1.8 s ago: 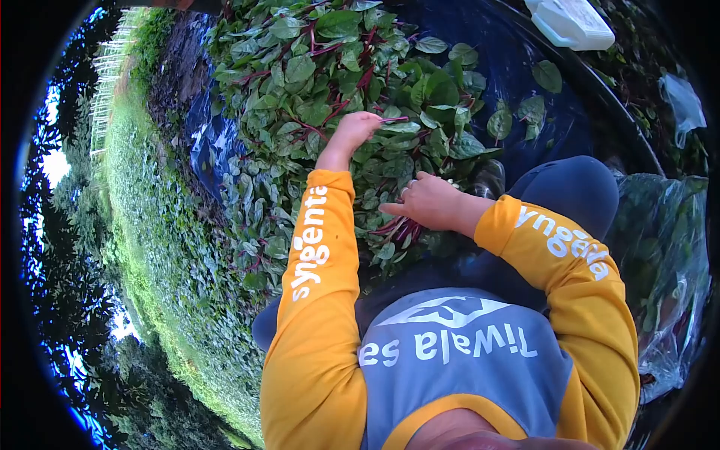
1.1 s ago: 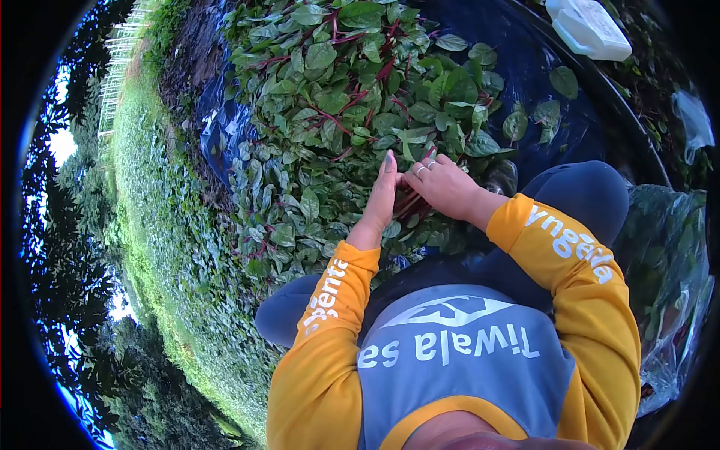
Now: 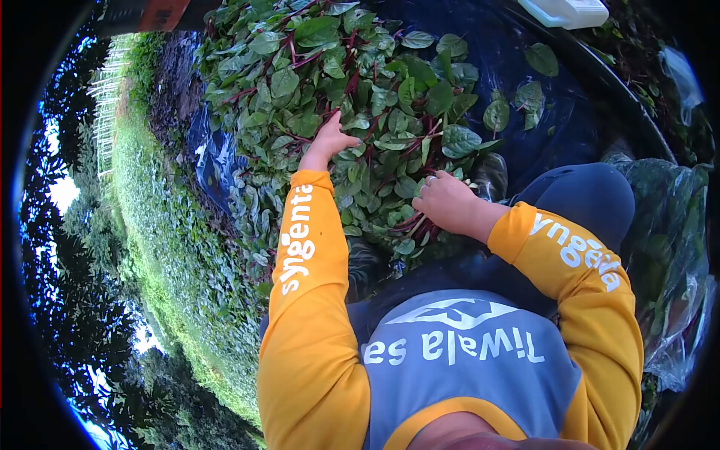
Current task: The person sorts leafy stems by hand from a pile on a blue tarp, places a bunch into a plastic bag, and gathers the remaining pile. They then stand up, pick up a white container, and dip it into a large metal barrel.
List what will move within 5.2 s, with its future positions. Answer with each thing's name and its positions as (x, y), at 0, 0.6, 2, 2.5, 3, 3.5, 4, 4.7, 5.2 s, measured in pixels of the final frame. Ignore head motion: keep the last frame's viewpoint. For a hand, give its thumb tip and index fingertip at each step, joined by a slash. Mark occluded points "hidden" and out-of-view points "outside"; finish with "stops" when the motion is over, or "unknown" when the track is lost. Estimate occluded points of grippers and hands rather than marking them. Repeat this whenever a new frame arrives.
bunch of red-stemmed greens: (419, 209) (415, 211) (411, 232) (417, 225) (413, 225) (408, 225) (422, 219) stops
leafy red stem: (354, 96) (380, 105) hidden hidden hidden hidden hidden hidden hidden
leafy red stem: hidden hidden hidden (352, 153) (360, 158) (392, 190) hidden hidden hidden
leafy red stem: hidden hidden hidden hidden hidden hidden hidden (362, 126) (412, 193)
left hand: (352, 139)/(345, 113) (379, 124)/(376, 111) (372, 179)/(375, 180) (359, 170)/(356, 163) (367, 174)/(356, 167) (398, 196)/(408, 193) (408, 176)/(420, 173) (363, 143)/(367, 135) (408, 187)/(425, 201)
right hand: (431, 210)/(426, 206) (426, 209)/(425, 205) (421, 225)/(423, 223) (422, 223)/(422, 221) (423, 226)/(412, 223) (414, 222)/(403, 217) (436, 212)/(431, 202) (439, 215)/(432, 207) (441, 211)/(433, 199)

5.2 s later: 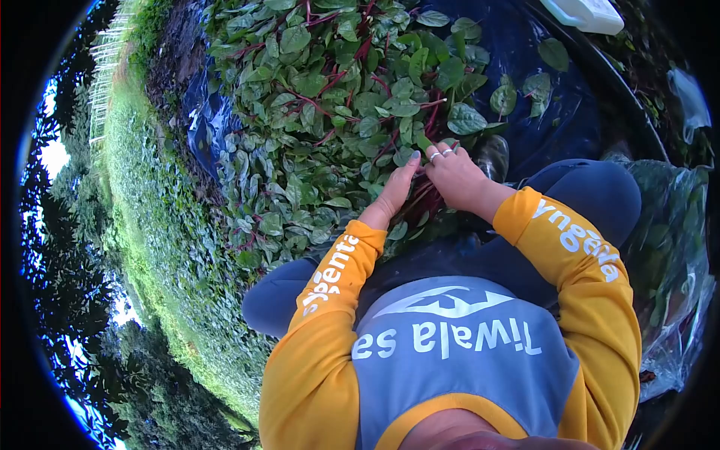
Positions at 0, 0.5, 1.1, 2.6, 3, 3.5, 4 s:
bunch of red-stemmed greens: (425, 187) (430, 189) (420, 192) (426, 208) (421, 195) (413, 199) (420, 198)
leafy red stem: hidden (425, 102) (374, 89) hidden hidden hidden hidden
leafy red stem: hidden hidden hidden (425, 114) (413, 103) (370, 110) (407, 153)
left hand: (412, 153)/(426, 172) (430, 119)/(420, 105) (360, 113)/(369, 103) (426, 144)/(428, 127) (380, 112)/(384, 101) (348, 90)/(355, 95) (403, 128)/(423, 143)
right hand: (444, 181)/(436, 168) (448, 189)/(443, 180) (437, 184)/(435, 178) (437, 209)/(416, 192) (435, 200)/(423, 188) (431, 201)/(415, 188) (429, 191)/(406, 177)

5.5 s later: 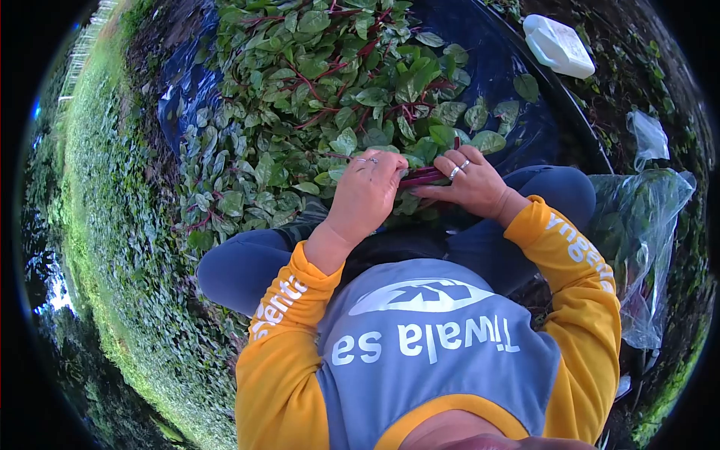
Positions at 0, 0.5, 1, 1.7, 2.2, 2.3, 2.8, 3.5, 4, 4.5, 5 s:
bunch of red-stemmed greens: (419, 169) (413, 173) (519, 45) hidden (666, 213) (669, 208) (651, 253) (667, 254) hidden hidden hidden
clear plastic bag of greens: (639, 247) (639, 247) (639, 247) (639, 247) (605, 267) (606, 264) (617, 251) (585, 222) stops
left hand: (407, 178)/(407, 159) (393, 180)/(402, 176) (377, 166)/(372, 132) (669, 207)/(669, 192) (664, 176)/(663, 162) (664, 168)/(662, 156) (691, 188)/(693, 172) (388, 59)/(388, 34) (317, 130)/(317, 105) (342, 141)/(343, 124) (147, 273)/(145, 250)
right hand: (446, 187)/(416, 189) (432, 198)/(407, 199) (578, 104)/(605, 59) unknown

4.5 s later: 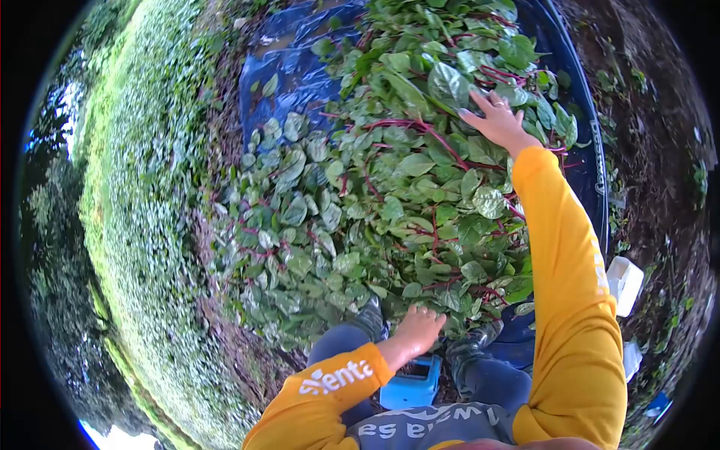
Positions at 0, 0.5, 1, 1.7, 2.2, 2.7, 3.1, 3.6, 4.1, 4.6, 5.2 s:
armful of leafy stems: hidden hidden hidden outside outside (429, 5) (434, 15) (455, 15) (440, 278) (449, 199) hidden
left hand: (434, 334)/(442, 313) (243, 383)/(236, 358) (90, 213)/(95, 197) outside outside outside outside/(435, 7) outside/(445, 1) (483, 203)/(490, 212) (391, 17)/(391, 8) (457, 21)/(459, 28)
right hand: (460, 114)/(472, 90) outside/(520, 445) (486, 320)/(497, 322) unknown

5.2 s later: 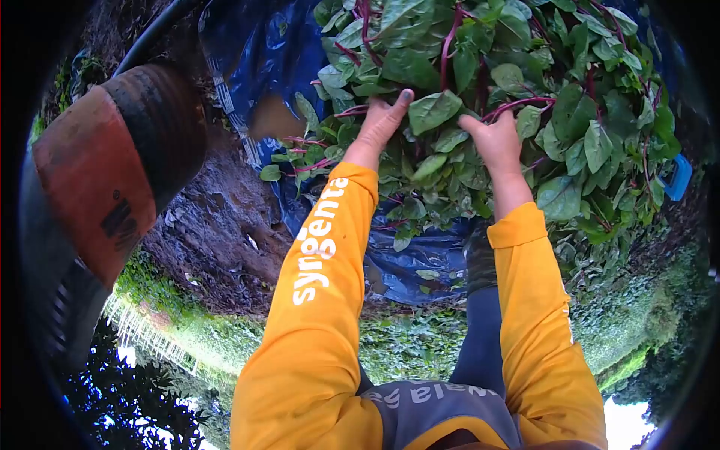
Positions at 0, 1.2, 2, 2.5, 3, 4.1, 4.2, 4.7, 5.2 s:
armful of leafy stems: (439, 79) (635, 132) hidden hidden hidden hidden hidden hidden hidden
left hand: (414, 91)/(389, 78) (614, 196)/(583, 135) (114, 260)/(104, 239) unknown
right hand: (460, 117)/(491, 101) (623, 186)/(630, 165) (605, 361)/(604, 359) unknown

